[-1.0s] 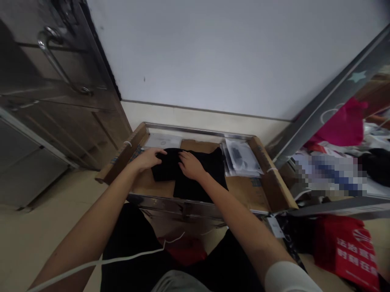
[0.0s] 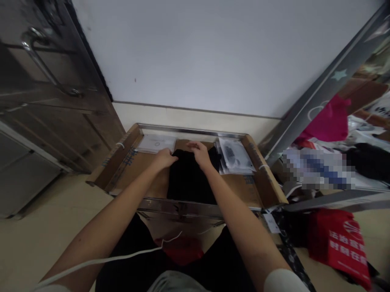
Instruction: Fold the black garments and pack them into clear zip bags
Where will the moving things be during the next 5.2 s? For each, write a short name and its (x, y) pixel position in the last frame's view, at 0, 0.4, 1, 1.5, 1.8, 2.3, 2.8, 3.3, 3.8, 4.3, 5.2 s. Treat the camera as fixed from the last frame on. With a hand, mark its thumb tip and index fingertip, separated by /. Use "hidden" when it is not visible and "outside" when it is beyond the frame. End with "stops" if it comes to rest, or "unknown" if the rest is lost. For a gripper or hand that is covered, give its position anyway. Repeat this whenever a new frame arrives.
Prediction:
black garment: (191, 174) (195, 177) (190, 169) (188, 173) (193, 173) (193, 172) (180, 169) (190, 174) (191, 170) (197, 164) (194, 172)
clear zip bag: (157, 144) (157, 144) (157, 144) (157, 144) (157, 144) (157, 144) (157, 144) (157, 144) (157, 144) (154, 144) (179, 154)
left hand: (177, 159)/(174, 157) (185, 158)/(181, 155) (171, 161)/(174, 159) (165, 173)/(170, 172) (176, 167)/(172, 169) (173, 179)/(178, 166) (161, 170)/(169, 158) (203, 173)/(206, 171) (192, 165)/(191, 161) (168, 149)/(170, 148) (181, 156)/(183, 156)
right hand: (193, 148)/(188, 142) (204, 158)/(201, 153) (206, 160)/(203, 160) (206, 185)/(208, 186) (185, 173)/(186, 166) (177, 177)/(188, 160) (197, 166)/(194, 154) (206, 163)/(205, 159) (204, 162)/(201, 159) (201, 159)/(197, 158) (197, 167)/(196, 161)

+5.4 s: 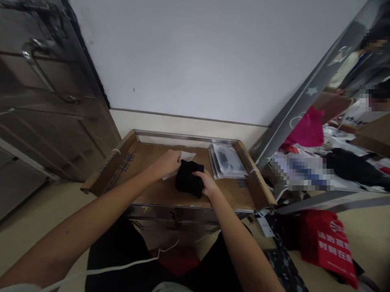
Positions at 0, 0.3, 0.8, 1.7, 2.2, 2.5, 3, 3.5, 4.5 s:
black garment: (190, 178) (189, 177) (196, 172) (192, 166) (191, 165) (188, 164) (187, 166) (187, 179) (192, 175)
clear zip bag: (177, 162) (172, 161) (183, 155) (186, 154) (188, 155) (185, 158) (187, 166) (188, 176) (193, 175)
left hand: (179, 162)/(180, 164) (182, 164)/(182, 165) (185, 165)/(188, 164) (186, 163)/(189, 163) (189, 165)/(192, 166) (188, 166)/(190, 167) (180, 159)/(180, 160) (188, 166)/(186, 167) (188, 182)/(188, 184)
right hand: (192, 173)/(193, 168) (194, 170)/(195, 166) (198, 165)/(196, 163) (193, 158)/(193, 156) (191, 158)/(193, 155) (186, 158)/(187, 157) (189, 172)/(187, 167) (201, 177)/(200, 165) (209, 167)/(205, 168)

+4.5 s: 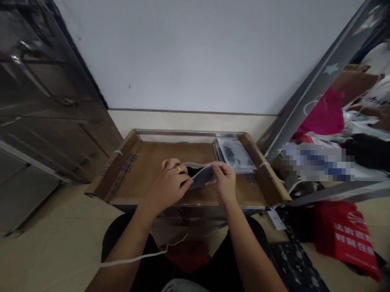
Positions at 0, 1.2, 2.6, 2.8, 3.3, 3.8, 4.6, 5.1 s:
black garment: (197, 174) (189, 176) (187, 188) (188, 188) (188, 186) (189, 190) (181, 160) (188, 162)
clear zip bag: (197, 174) (189, 175) (190, 187) (191, 187) (191, 185) (191, 188) (182, 159) (186, 163)
left hand: (193, 181)/(193, 183) (179, 166)/(178, 161) (177, 168)/(172, 172) (176, 168)/(178, 170) (174, 167)/(174, 167) (175, 168)/(175, 171) (165, 160)/(168, 161) (184, 157)/(184, 157)
right hand: (214, 164)/(210, 165) (211, 161)/(209, 164) (184, 165)/(179, 166) (180, 165)/(178, 169) (183, 165)/(180, 166) (179, 164)/(177, 167) (209, 163)/(208, 167) (194, 156)/(189, 155)

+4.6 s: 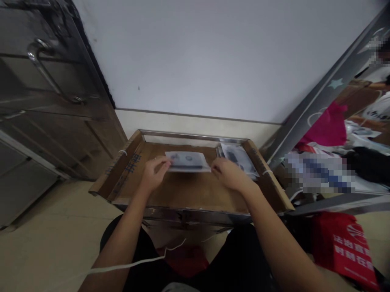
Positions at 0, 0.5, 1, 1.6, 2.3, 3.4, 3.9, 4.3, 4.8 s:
black garment: (186, 163) (191, 166) (190, 171) (190, 171) (186, 185) hidden hidden hidden hidden
clear zip bag: (187, 162) (190, 166) (189, 171) (189, 171) (186, 186) (243, 157) stops
left hand: (171, 162)/(173, 163) (188, 160)/(188, 159) (189, 164)/(191, 157) (187, 167)/(188, 158) (165, 164)/(165, 159) (163, 164)/(167, 161) (162, 164)/(167, 162) (172, 167)/(174, 161) (169, 166)/(173, 163)
right hand: (214, 168)/(213, 171) (198, 159)/(193, 158) (193, 165)/(191, 157) (194, 171)/(195, 161) (182, 181)/(191, 170) (242, 150)/(247, 140) (227, 161)/(227, 148) (200, 172)/(195, 168) (206, 170)/(201, 171)

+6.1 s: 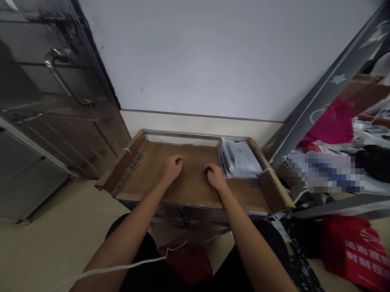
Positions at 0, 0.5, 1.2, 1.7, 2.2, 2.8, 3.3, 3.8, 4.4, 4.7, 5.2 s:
clear zip bag: (242, 157) (242, 156) (185, 155) (186, 155) (187, 156) (190, 158) (190, 159) (190, 158) stops
left hand: (180, 160)/(184, 159) (233, 156)/(233, 150) (185, 162)/(188, 160) (201, 167)/(197, 166) (199, 169)/(198, 168) (187, 160)/(185, 159) (168, 159)/(164, 157) (179, 162)/(176, 159) (185, 163)/(186, 157) (188, 166)/(187, 153) (188, 163)/(190, 162)
right hand: (210, 173)/(203, 171) (205, 170)/(201, 163) (204, 163)/(200, 158) (201, 167)/(203, 156) (200, 167)/(202, 158) (206, 169)/(206, 157) (207, 169)/(206, 157) (206, 167)/(206, 158) (202, 166)/(204, 154) (200, 162)/(202, 153) (201, 161)/(202, 155)

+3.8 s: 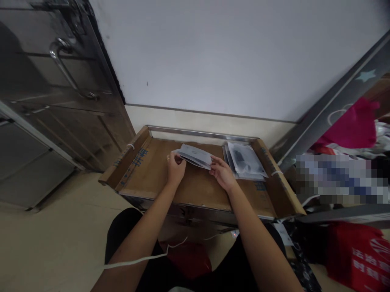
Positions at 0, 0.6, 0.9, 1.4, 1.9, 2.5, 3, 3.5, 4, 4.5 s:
black garment: (195, 157) (193, 157) (192, 157) (194, 160) (196, 167) (198, 178) (195, 180) stops
clear zip bag: (194, 157) (194, 154) (195, 154) (196, 154) (195, 159) (199, 156) (201, 149) (190, 148) (166, 151) (163, 146)
left hand: (183, 160)/(180, 158) (189, 161)/(190, 155) (192, 165)/(192, 152) (192, 161)/(194, 161) (194, 174)/(194, 173) (197, 188)/(197, 185) (174, 158)/(168, 153) (177, 153)/(175, 148) (163, 156)/(162, 151) (163, 157)/(168, 156)
right hand: (211, 167)/(212, 158) (207, 165)/(209, 153) (204, 161)/(207, 152) (206, 160)/(207, 154) (211, 159)/(207, 155) (216, 157)/(213, 153) (217, 154)/(219, 148) (206, 158)/(208, 147) (196, 173)/(194, 165) (201, 171)/(197, 166)

